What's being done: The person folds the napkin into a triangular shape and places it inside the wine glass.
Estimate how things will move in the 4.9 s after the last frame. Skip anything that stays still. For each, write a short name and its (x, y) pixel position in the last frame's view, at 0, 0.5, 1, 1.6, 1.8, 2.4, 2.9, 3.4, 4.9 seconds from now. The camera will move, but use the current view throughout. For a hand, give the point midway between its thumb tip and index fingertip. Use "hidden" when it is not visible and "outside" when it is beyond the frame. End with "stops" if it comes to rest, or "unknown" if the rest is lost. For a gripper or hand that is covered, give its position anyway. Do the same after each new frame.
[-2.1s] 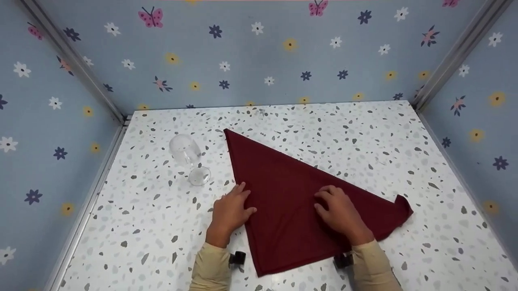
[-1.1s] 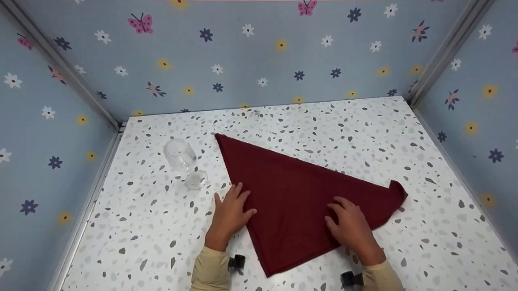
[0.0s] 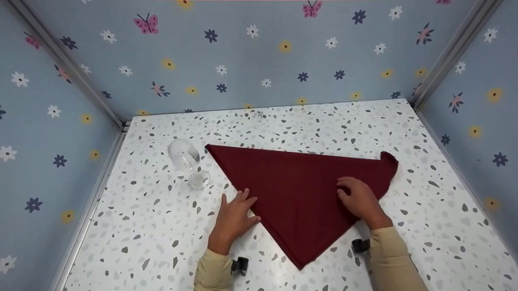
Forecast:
dark red cloth napkin: (299, 192) (300, 191) (300, 191) (303, 184) stops
left hand: (252, 203) (252, 203) (252, 202) (253, 202) (253, 201) (256, 204) (275, 211) (291, 221) (291, 220)
right hand: (331, 183) (325, 194) (322, 203) (325, 191) (326, 191) (328, 196) (330, 196) (330, 198) (317, 215)

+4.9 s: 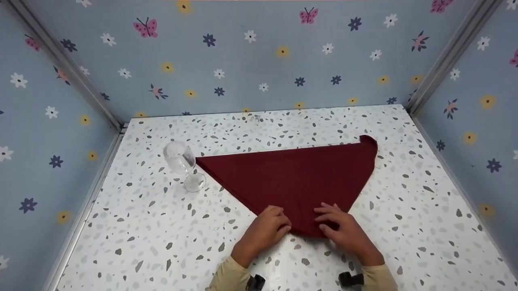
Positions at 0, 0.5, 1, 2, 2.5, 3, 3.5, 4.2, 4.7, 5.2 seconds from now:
right hand: (312, 219) (311, 216) (311, 217) (314, 210) (314, 210) (315, 209) (324, 200) (338, 178) (349, 163) (355, 155)

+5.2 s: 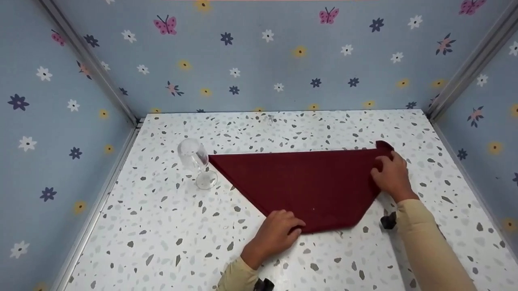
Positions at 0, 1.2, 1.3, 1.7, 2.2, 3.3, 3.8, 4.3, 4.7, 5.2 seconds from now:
right hand: (370, 160) (379, 145) (380, 144) (391, 139) (403, 137) (404, 144) (409, 141) (409, 142) (408, 147) unknown

